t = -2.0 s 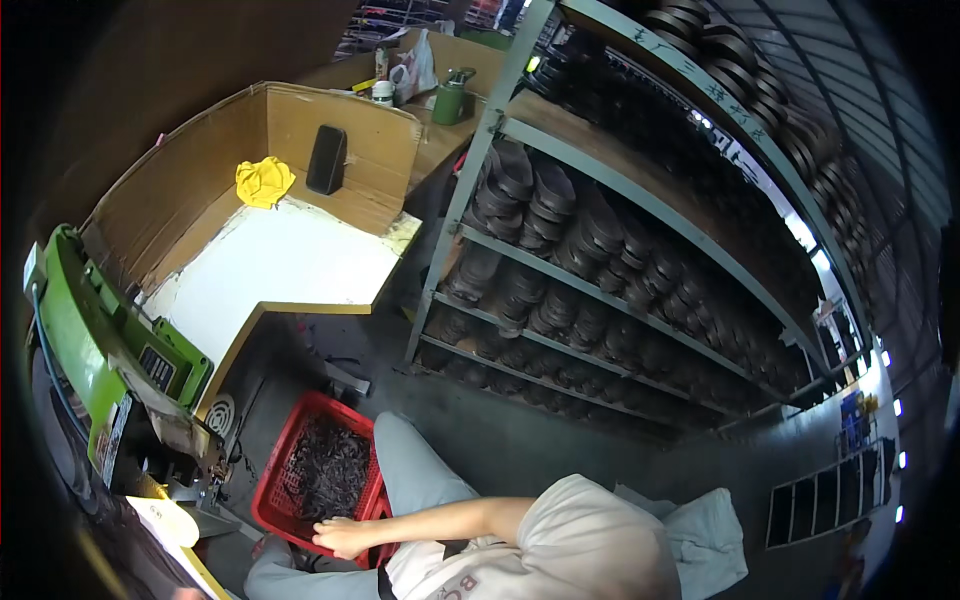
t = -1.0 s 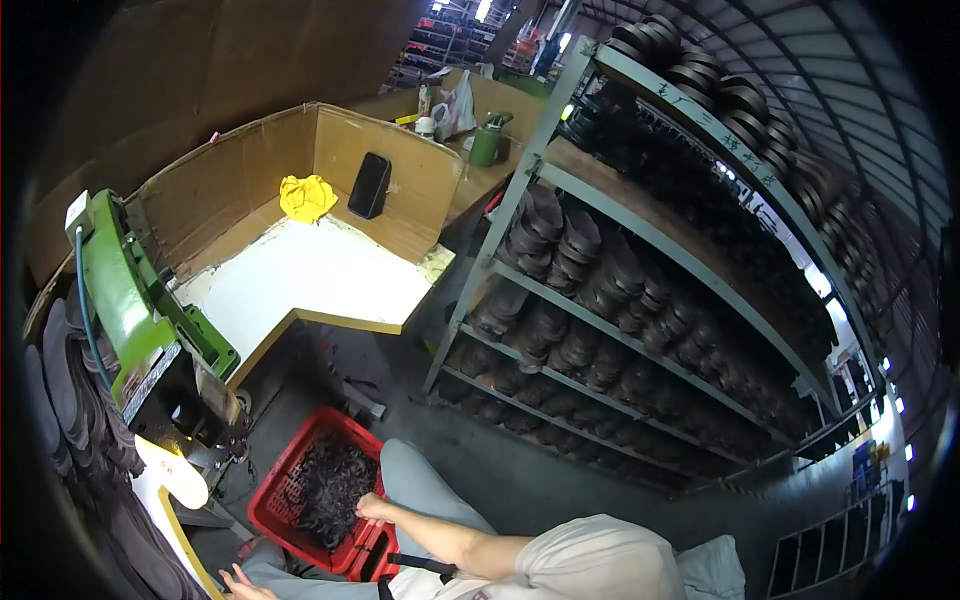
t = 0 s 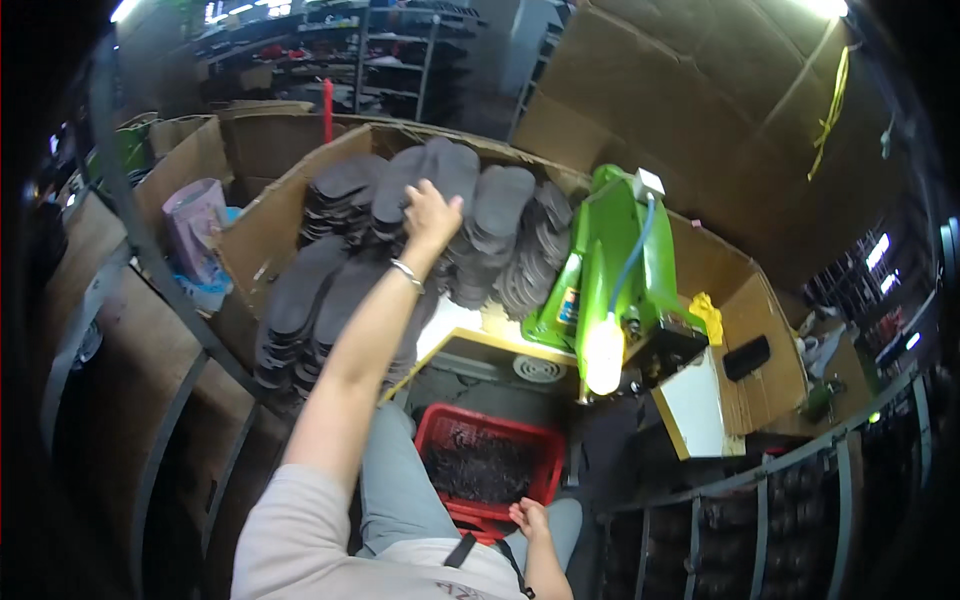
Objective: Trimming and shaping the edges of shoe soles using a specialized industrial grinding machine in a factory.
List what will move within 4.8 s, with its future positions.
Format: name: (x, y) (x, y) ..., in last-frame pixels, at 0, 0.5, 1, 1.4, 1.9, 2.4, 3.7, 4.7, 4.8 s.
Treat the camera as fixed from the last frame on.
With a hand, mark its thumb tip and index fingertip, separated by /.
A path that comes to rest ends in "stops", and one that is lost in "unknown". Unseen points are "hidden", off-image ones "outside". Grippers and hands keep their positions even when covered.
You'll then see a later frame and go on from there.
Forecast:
dark grey shoe sole: (447, 180) (409, 237) (498, 470) (556, 468) (585, 487) (585, 457) (571, 491) (512, 460) (512, 465)
left hand: (455, 202)/(424, 186) (385, 252)/(368, 227) (497, 442)/(479, 412) (586, 444)/(577, 438) (570, 458)/(570, 446) (541, 423)/(543, 418) (550, 448)/(556, 441) (446, 469)/(434, 465) (450, 485)/(438, 480)
right hand: (522, 502)/(519, 498) (521, 502)/(522, 494) (494, 520)/(494, 501) (505, 515)/(511, 492) (598, 527)/(609, 512) (636, 464)/(648, 447) (585, 554)/(588, 543) (569, 425)/(586, 408) (571, 423)/(587, 406)

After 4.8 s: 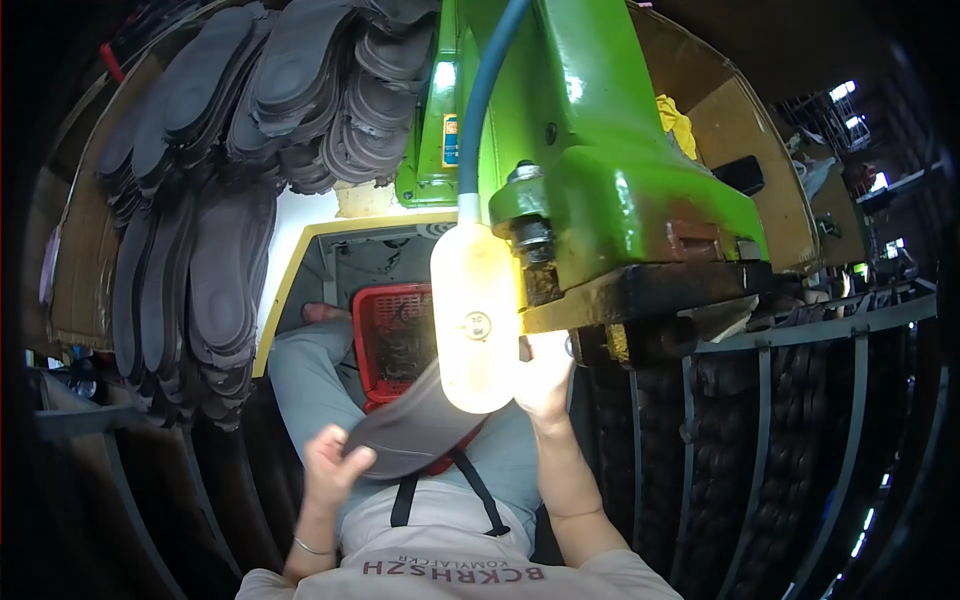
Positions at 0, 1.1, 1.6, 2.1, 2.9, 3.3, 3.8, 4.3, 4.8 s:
dark grey shoe sole: (423, 423) (394, 423) (506, 408) (544, 399) (437, 437) (500, 435) (539, 387) (401, 373) (460, 432)
left hand: (368, 454)/(354, 451) (335, 463)/(331, 442) (521, 362)/(513, 340) (493, 388)/(493, 367) (427, 445)/(427, 420) (474, 397)/(471, 384) (483, 389)/(482, 366) (314, 349)/(314, 328) (445, 462)/(435, 454)
right hand: (486, 349)/(505, 316) (511, 370)/(477, 356) (458, 476)/(465, 440) (604, 421)/(618, 394) (522, 381)/(530, 330) (483, 495)/(484, 469) (659, 344)/(661, 325) (527, 356)/(530, 339) (484, 350)/(479, 332)

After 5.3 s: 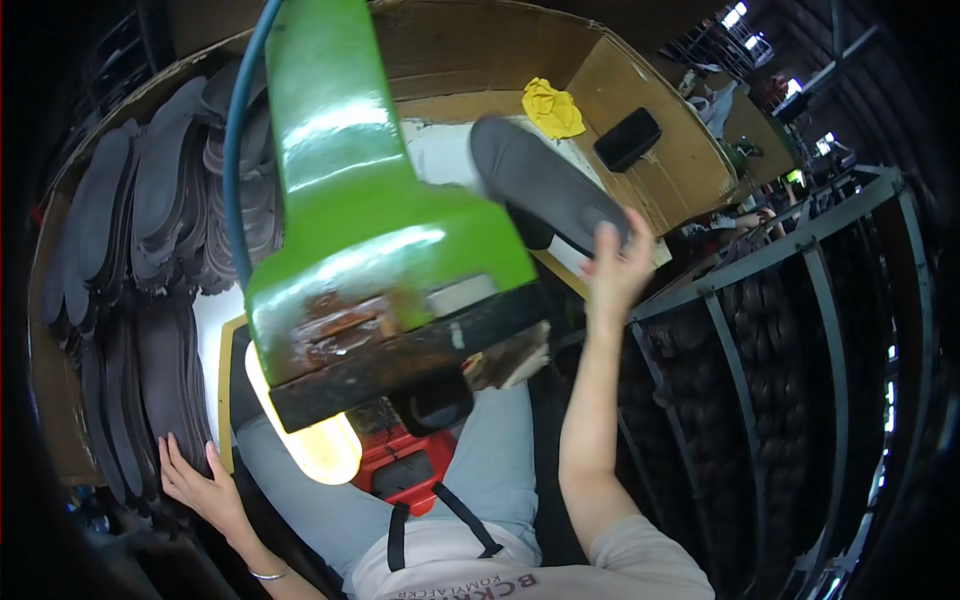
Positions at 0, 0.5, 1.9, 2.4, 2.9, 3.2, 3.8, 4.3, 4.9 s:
dark grey shoe sole: (173, 382) (170, 386) (468, 449) (462, 403) (350, 471) (403, 480) (481, 429) (347, 449) (476, 405)
left hand: (197, 449)/(171, 439) (192, 437)/(176, 437) (428, 442)/(423, 434) (354, 421)/(347, 396) (300, 503)/(298, 490) (405, 426)/(400, 405) (396, 431)/(384, 414) (285, 468)/(281, 457) (383, 422)/(374, 403)
right hand: (607, 228)/(626, 213) (543, 299)/(543, 289) (509, 494)/(509, 458) (559, 339)/(552, 318) (434, 387)/(433, 365) (420, 388)/(416, 374) (568, 421)/(559, 395) (515, 380)/(496, 357) (593, 335)/(564, 310)

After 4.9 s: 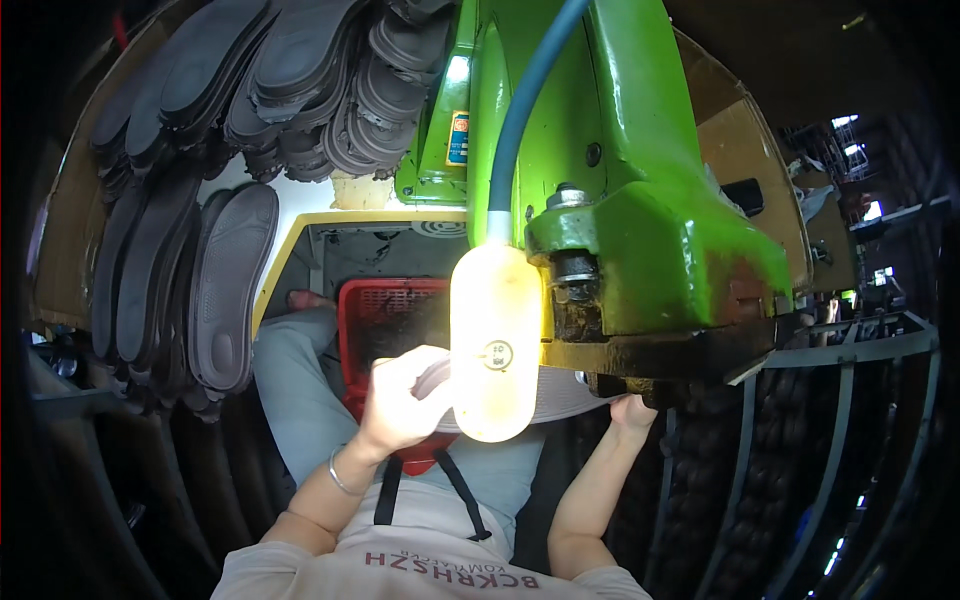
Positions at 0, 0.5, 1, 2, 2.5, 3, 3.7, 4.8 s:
dark grey shoe sole: (547, 393) (406, 408) (490, 433) hidden hidden hidden hidden hidden
dark grey shoe sole: (233, 285) (233, 285) (233, 285) (273, 299) (467, 435) (496, 417) (541, 400) (484, 440)
left hand: (465, 379)/(461, 356) (332, 408)/(327, 406) (482, 477)/(483, 461) (211, 390)/(192, 368) (430, 436)/(461, 419) (503, 367)/(501, 347) (478, 417)/(471, 376) (476, 381)/(481, 361)
right hand: (662, 368)/(642, 335) (506, 381)/(519, 352) (493, 357)/(525, 352) (413, 398)/(410, 401) (493, 461)/(469, 437) (451, 474)/(460, 438) (645, 382)/(641, 354) (464, 472)/(468, 445)

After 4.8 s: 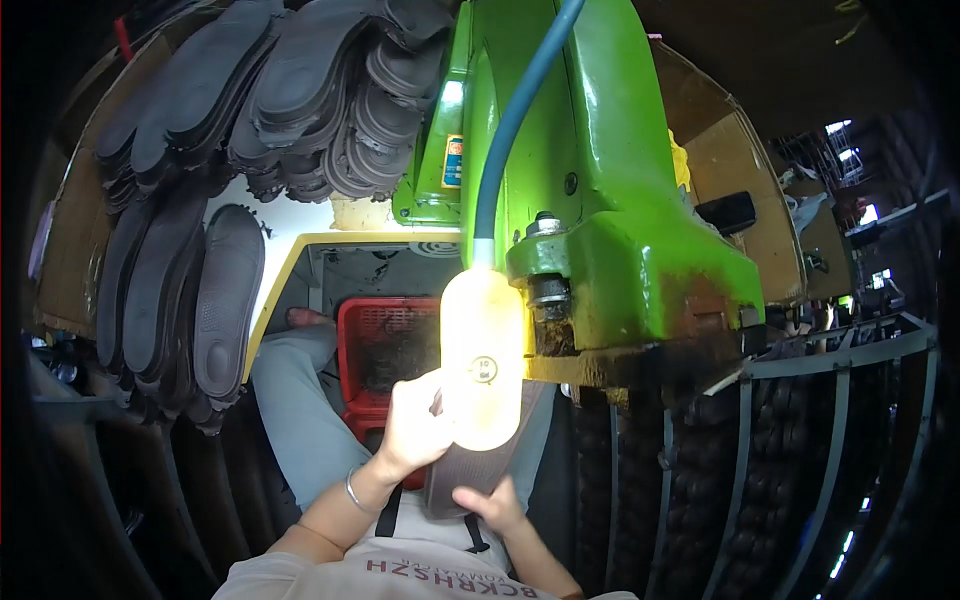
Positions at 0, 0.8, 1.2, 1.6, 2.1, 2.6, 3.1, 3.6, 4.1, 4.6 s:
dark grey shoe sole: (477, 453) (525, 404) (391, 389) (436, 451) (484, 416) (478, 450) (662, 229) (648, 201) hidden hidden
dark grey shoe sole: (228, 300) (228, 300) (228, 300) (228, 300) (228, 300) (228, 300) (228, 300) (432, 440) (492, 435) (488, 447)
left hand: (467, 396)/(472, 377) (451, 390)/(448, 360) (304, 357)/(305, 335) (406, 466)/(387, 461) (472, 420)/(467, 402) (436, 415)/(432, 396) (234, 374)/(219, 339) (340, 444)/(360, 436) (512, 394)/(505, 377) (474, 412)/(481, 388)
right hand: (459, 485)/(463, 460) (641, 358)/(637, 341) (528, 375)/(537, 356) (493, 371)/(515, 345) (489, 385)/(524, 368) (464, 395)/(493, 365) (673, 277)/(693, 278) (497, 412)/(481, 386) (464, 483)/(467, 455) (457, 497)/(458, 473)

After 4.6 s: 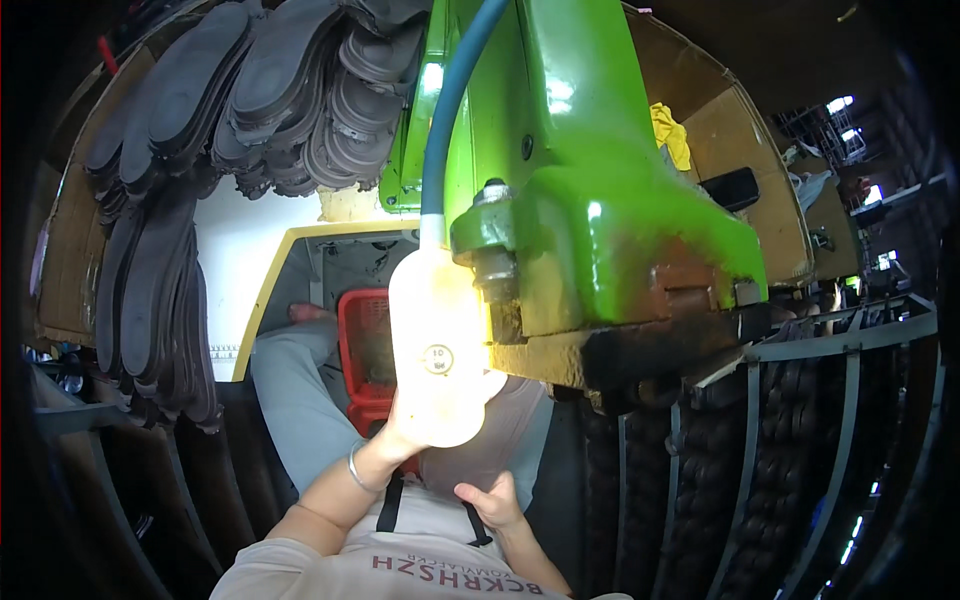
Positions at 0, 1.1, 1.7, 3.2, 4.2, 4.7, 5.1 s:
dark grey shoe sole: (487, 438) (539, 419) (525, 392) (535, 419) (430, 449) (602, 371) (584, 174)
left hand: (471, 402)/(478, 377) (481, 411)/(476, 373) (433, 378)/(435, 353) (459, 412)/(452, 377) (411, 474)/(405, 449) (236, 383)/(213, 353) (156, 329)/(137, 307)
right hand: (460, 489)/(461, 464) (586, 428)/(595, 400) (644, 326)/(629, 299) (609, 436)/(616, 414) (475, 370)/(483, 348) (700, 345)/(708, 329) (553, 239)/(580, 231)

